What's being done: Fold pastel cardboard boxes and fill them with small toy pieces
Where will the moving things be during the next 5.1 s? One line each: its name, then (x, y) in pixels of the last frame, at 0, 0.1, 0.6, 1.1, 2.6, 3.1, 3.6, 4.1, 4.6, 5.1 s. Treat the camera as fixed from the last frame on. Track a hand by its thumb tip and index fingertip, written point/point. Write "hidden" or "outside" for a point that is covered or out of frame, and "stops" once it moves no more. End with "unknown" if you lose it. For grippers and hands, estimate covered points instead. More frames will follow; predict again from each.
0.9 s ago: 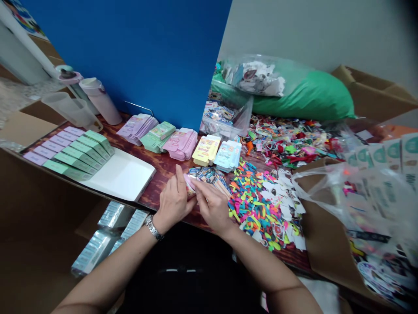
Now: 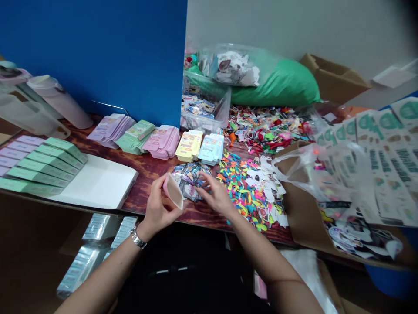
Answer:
pink cardboard box: (173, 191) (174, 189) (180, 189) (185, 191) (203, 190) (204, 189) (207, 186) (208, 186) (207, 184) (202, 180)
small printed card: hidden hidden (207, 177) (200, 176) (205, 187) (206, 185) (207, 184) (209, 182) (207, 179) hidden
left hand: (185, 203)/(168, 175) (184, 201)/(168, 175) (187, 201)/(174, 177) (193, 197)/(179, 181) (205, 198)/(199, 180) (206, 198)/(200, 179) (207, 195)/(206, 175) (208, 194)/(203, 173) (208, 192)/(203, 172) (204, 187)/(195, 169)
right hand: (195, 190)/(195, 174) (202, 188)/(205, 170) (208, 182)/(208, 171) (211, 180)/(211, 168) (239, 181)/(240, 185) (233, 181)/(234, 183) (216, 190)/(211, 187) (235, 139)/(240, 136) (235, 139)/(237, 139) (233, 141)/(235, 141)

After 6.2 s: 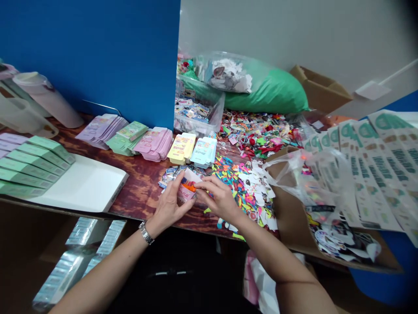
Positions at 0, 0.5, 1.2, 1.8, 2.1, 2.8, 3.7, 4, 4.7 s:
pink cardboard box: (187, 190) (189, 197) (185, 197) (182, 195) (173, 203) (127, 189) (118, 192) stops
pink cardboard box: hidden hidden hidden hidden hidden (153, 140) (153, 146) (161, 168) (171, 187)
orange toy keychain: (189, 187) (194, 197) (188, 193) hidden hidden hidden hidden hidden hidden
left hand: (191, 198)/(180, 172) (191, 205)/(188, 180) (189, 204)/(181, 179) (183, 202)/(174, 178) (174, 208)/(166, 181) (135, 194)/(118, 175) (163, 160)/(140, 137) (166, 178)/(154, 164) (176, 196)/(167, 172)
right hand: (201, 190)/(194, 186) (198, 196)/(191, 191) (194, 195)/(187, 192) (190, 202)/(181, 189) (178, 202)/(169, 188) (150, 148)/(152, 129) (156, 143)/(155, 134) (168, 174)/(168, 160) (177, 184)/(175, 180)

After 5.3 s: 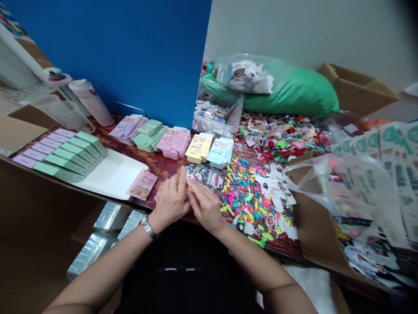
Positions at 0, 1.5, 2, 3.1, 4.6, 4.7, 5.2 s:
pink cardboard box: (187, 186) (190, 190) (196, 191) (208, 197) (214, 186) stops
small printed card: hidden (200, 186) (198, 193) (209, 198) hidden hidden hidden
left hand: (189, 192)/(185, 167) (193, 195)/(187, 180) (200, 200)/(193, 179) (208, 205)/(205, 185) (214, 194)/(210, 174) stops
right hand: (192, 194)/(185, 180) (210, 190)/(203, 187) (247, 214)/(247, 210) (246, 203)/(246, 206) (248, 140)/(248, 139) (243, 140)/(245, 140) (239, 138)/(239, 138)

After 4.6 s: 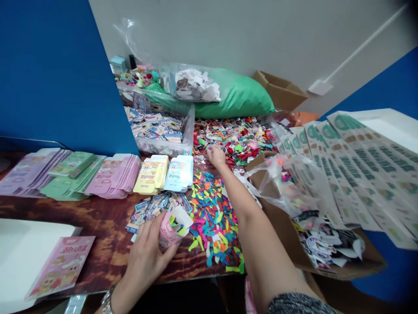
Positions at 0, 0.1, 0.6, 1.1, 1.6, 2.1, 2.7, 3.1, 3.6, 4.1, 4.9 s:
pink cardboard box: (173, 227) (173, 228) (173, 226) (175, 230) (178, 232) (178, 231) (172, 219) (167, 232) (158, 237) (157, 242) (151, 254)
small toy keychain with metal ring: hidden hidden (198, 153) (200, 155) (201, 157) (200, 157) (187, 193) (169, 223) (158, 233) (157, 237) (148, 254)
left hand: (176, 237)/(165, 213) (175, 237)/(165, 212) (175, 236)/(165, 211) (176, 239)/(167, 214) (177, 243)/(170, 216) (176, 243)/(169, 216) (177, 231)/(163, 208) (171, 242)/(159, 217) (164, 247)/(151, 222) (164, 250)/(152, 224) (163, 256)/(141, 228)
right hand: (207, 152)/(208, 150) (203, 152)/(205, 151) (198, 150)/(199, 150) unknown

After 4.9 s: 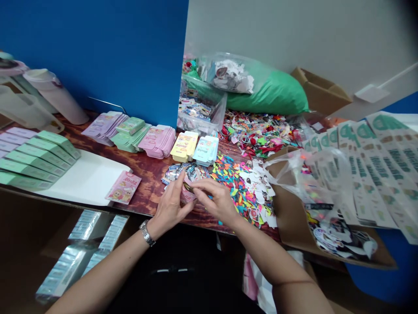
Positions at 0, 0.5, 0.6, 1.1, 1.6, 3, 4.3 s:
pink cardboard box: (187, 191) (188, 192) (188, 192) (187, 191) (185, 190) (129, 190) (129, 190)
left hand: (192, 199)/(183, 172) (192, 198)/(182, 171) (192, 197)/(182, 170) (191, 198)/(178, 171) (189, 198)/(176, 171) (152, 162)/(143, 146) unknown
right hand: (196, 191)/(190, 188) (198, 185)/(192, 176) (197, 187)/(190, 178) (195, 187)/(187, 183) (195, 196)/(187, 181) (155, 163)/(152, 147) (169, 200)/(160, 198)

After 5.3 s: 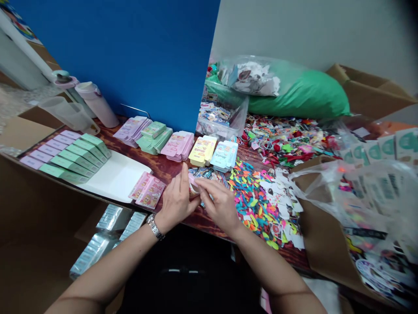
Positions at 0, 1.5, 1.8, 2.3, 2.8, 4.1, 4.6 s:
pink cardboard box: (193, 183) (183, 184) (184, 183) (190, 188) (192, 188) (201, 195) (203, 196)
left hand: (199, 191)/(186, 164) (197, 201)/(184, 168) (194, 199)/(182, 169) (195, 203)/(188, 176) (197, 203)/(187, 178) (204, 205)/(196, 182) (207, 206)/(199, 183)
right hand: (201, 190)/(192, 181) (209, 188)/(208, 179) (207, 196)/(205, 185) (212, 195)/(211, 178) (208, 202)/(212, 185) (265, 186)/(267, 180) (274, 191)/(276, 192)

